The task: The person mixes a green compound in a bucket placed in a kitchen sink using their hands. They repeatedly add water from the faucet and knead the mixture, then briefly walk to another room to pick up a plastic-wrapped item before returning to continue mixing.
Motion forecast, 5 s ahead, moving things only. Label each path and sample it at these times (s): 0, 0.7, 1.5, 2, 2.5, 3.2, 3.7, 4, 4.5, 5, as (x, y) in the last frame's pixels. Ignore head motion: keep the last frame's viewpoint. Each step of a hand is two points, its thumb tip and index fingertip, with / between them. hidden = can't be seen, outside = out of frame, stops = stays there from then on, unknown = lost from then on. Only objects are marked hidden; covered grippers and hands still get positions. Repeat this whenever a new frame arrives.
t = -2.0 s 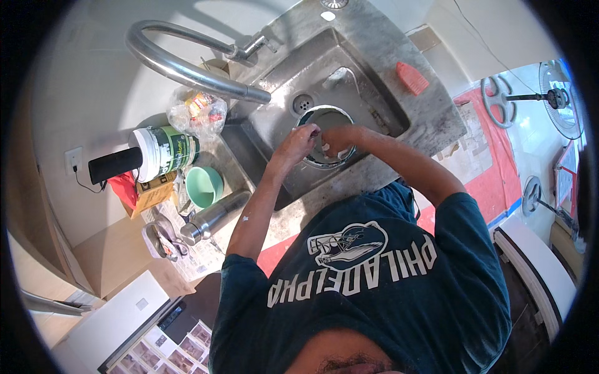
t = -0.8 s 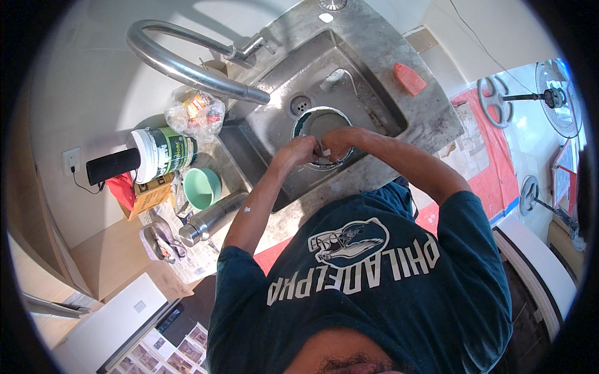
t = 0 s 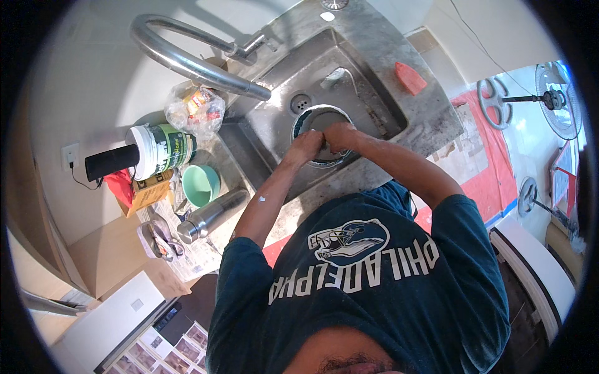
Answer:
small green and white paint bucket: (323, 137) (323, 134) (324, 131) (322, 129) (330, 122) (334, 123) (334, 123) (336, 122) (330, 125) (330, 127)
crumpled wad of white paint scraps: hidden hidden hidden (319, 117) (349, 121) (356, 123) (355, 123) (358, 117) (351, 118) (350, 119)
left hand: (319, 146)/(319, 143) (318, 127)/(321, 126) (317, 120)/(318, 117) (317, 128)/(313, 105) (351, 129)/(353, 119) (358, 132)/(358, 125) (359, 127)/(357, 124) (360, 123)/(358, 121) (357, 120)/(354, 117) (357, 119)/(355, 116)
right hand: (336, 149)/(333, 144) (332, 138)/(330, 137) (330, 129)/(329, 128) (323, 125)/(316, 116) (360, 110)/(360, 103) (367, 128)/(359, 125) (367, 128)/(360, 125) (368, 125)/(363, 124) (362, 131)/(359, 125) (361, 132)/(360, 127)

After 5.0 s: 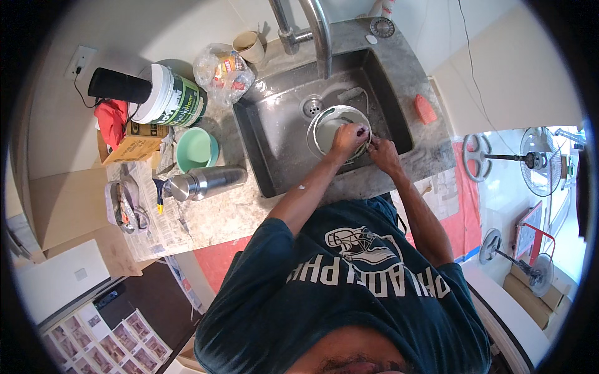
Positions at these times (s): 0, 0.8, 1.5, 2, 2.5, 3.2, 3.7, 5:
crumpled wad of white paint scraps: (360, 132) (359, 130) (359, 128) (361, 127) (346, 127) (359, 132) hidden (329, 116)
left hand: (367, 133)/(366, 131) (365, 132)/(363, 125) (365, 133)/(360, 128) (367, 131)/(364, 127) (351, 131)/(351, 128) (362, 137)/(362, 133) (358, 135)/(357, 133) (314, 130)/(308, 123)
right hand: (369, 145)/(368, 142) (368, 144)/(366, 139) (369, 144)/(366, 138) (369, 143)/(367, 138) (368, 143)/(368, 139) (370, 143)/(367, 137) (367, 144)/(366, 139) (328, 115)/(328, 108)

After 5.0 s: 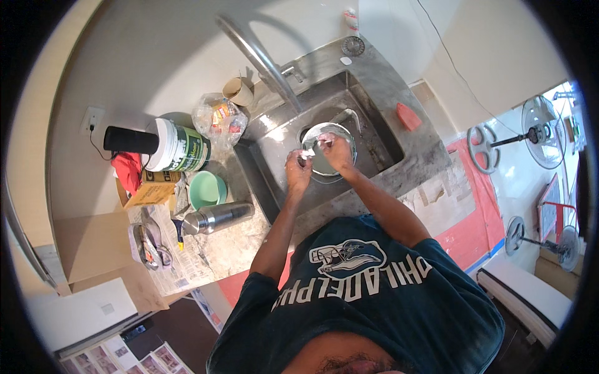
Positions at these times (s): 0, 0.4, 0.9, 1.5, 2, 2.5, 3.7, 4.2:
crumpled wad of white paint scraps: (323, 142) (310, 146) (312, 141) (311, 146) (309, 148) (316, 144) (317, 140) (315, 150)
left hand: (310, 158)/(304, 152) (311, 165)/(297, 158) (310, 166)/(297, 159) (315, 172)/(300, 167) (317, 170)/(303, 169) stops
right hand: (321, 141)/(320, 135) (303, 149)/(306, 145) (307, 143)/(309, 141) (305, 146)/(308, 142) (305, 148)/(308, 143) (308, 146)/(309, 144) (309, 141)/(314, 140) (312, 156)/(313, 153)

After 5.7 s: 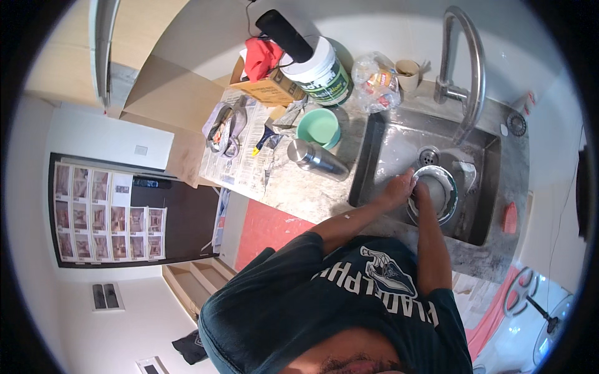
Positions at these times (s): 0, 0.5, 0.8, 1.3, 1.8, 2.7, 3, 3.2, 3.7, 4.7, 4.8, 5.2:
small green and white paint bucket: (432, 194) (433, 193) (424, 195) (417, 194) (429, 191) (441, 191) (431, 175) (431, 175) (434, 170) (466, 205) stops
crumpled wad of white paint scraps: hidden hidden hidden hidden (425, 178) (464, 144) (462, 118) (454, 137) (445, 193) hidden hidden hidden
left hand: (413, 180)/(409, 176) (408, 181)/(407, 176) (415, 187)/(416, 175) (412, 198)/(416, 192) (420, 198)/(427, 192) (422, 179)/(418, 173) (426, 152)/(423, 151) (422, 154)/(416, 145) (417, 163)/(412, 159) (440, 162)/(443, 165) (442, 163)/(445, 167) (443, 164)/(450, 172)
right hand: (415, 179)/(412, 179) (414, 199)/(414, 196) (418, 205)/(418, 204) (422, 175)/(415, 175) (425, 186)/(429, 185) (458, 141)/(456, 143) (458, 111)/(454, 119) (451, 130)/(448, 137) (440, 201)/(443, 193) (432, 189)/(440, 183) (432, 190)/(441, 184) (427, 190)/(435, 184)

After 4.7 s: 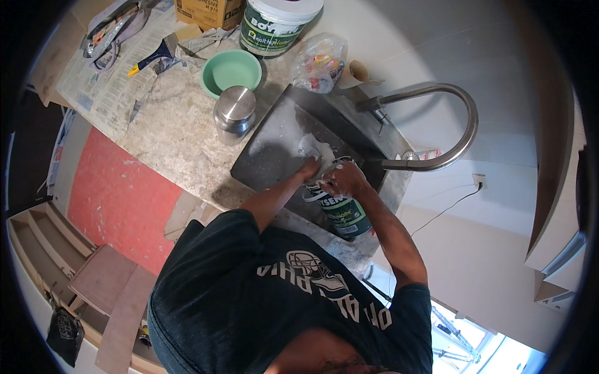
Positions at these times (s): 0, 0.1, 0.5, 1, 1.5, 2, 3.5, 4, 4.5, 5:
small green and white paint bucket: (342, 206) (341, 206) (343, 206) (343, 203) (345, 203) (346, 201) (325, 174) (319, 184) (323, 174) (331, 177)
crumpled wad of white paint scraps: hidden hidden hidden hidden hidden hidden hidden (311, 168) (306, 164) (307, 151)
left hand: (323, 157)/(321, 158) (326, 159)/(322, 161) (328, 161)/(329, 168) (330, 158)/(337, 167) (330, 157)/(338, 165) (331, 153)/(340, 161) (313, 155)/(311, 147) (311, 163)/(305, 157) (310, 145)/(300, 145) (295, 123)/(313, 141)
right hand: (322, 185)/(329, 182) (321, 186)/(330, 183) (318, 185)/(325, 181) (311, 182)/(321, 174) (308, 181)/(316, 171) (307, 179)/(317, 170) (326, 204)/(324, 196) (322, 163)/(314, 165) (307, 160)/(303, 155) (321, 153)/(320, 142)

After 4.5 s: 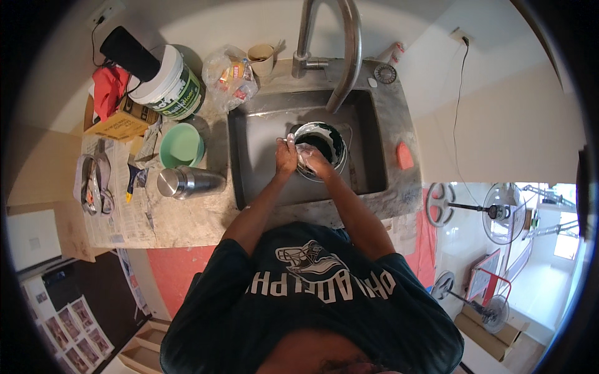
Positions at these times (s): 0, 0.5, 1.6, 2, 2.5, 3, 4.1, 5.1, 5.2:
small green and white paint bucket: (318, 150) (320, 149) (302, 142) (299, 140) (301, 138) (301, 140) (305, 137) (334, 149) (334, 149)
crumpled wad of white paint scraps: (300, 151) (285, 144) (276, 167) (274, 165) (270, 163) (272, 166) (274, 153) (322, 169) (350, 163)
left hand: (289, 135)/(284, 141) (260, 132)/(286, 132) (279, 145)/(277, 156) (269, 137)/(272, 150) (270, 134)/(272, 146) (272, 134)/(279, 144) (274, 131)/(275, 137) (317, 144)/(324, 152) (347, 159)/(352, 168)
right hand: (297, 148)/(294, 147) (293, 138)/(287, 130) (279, 136)/(282, 137) (276, 133)/(273, 139) (278, 136)/(274, 139) (280, 147)/(280, 141) (288, 118)/(290, 115) (327, 164)/(333, 152) (348, 167)/(346, 159)

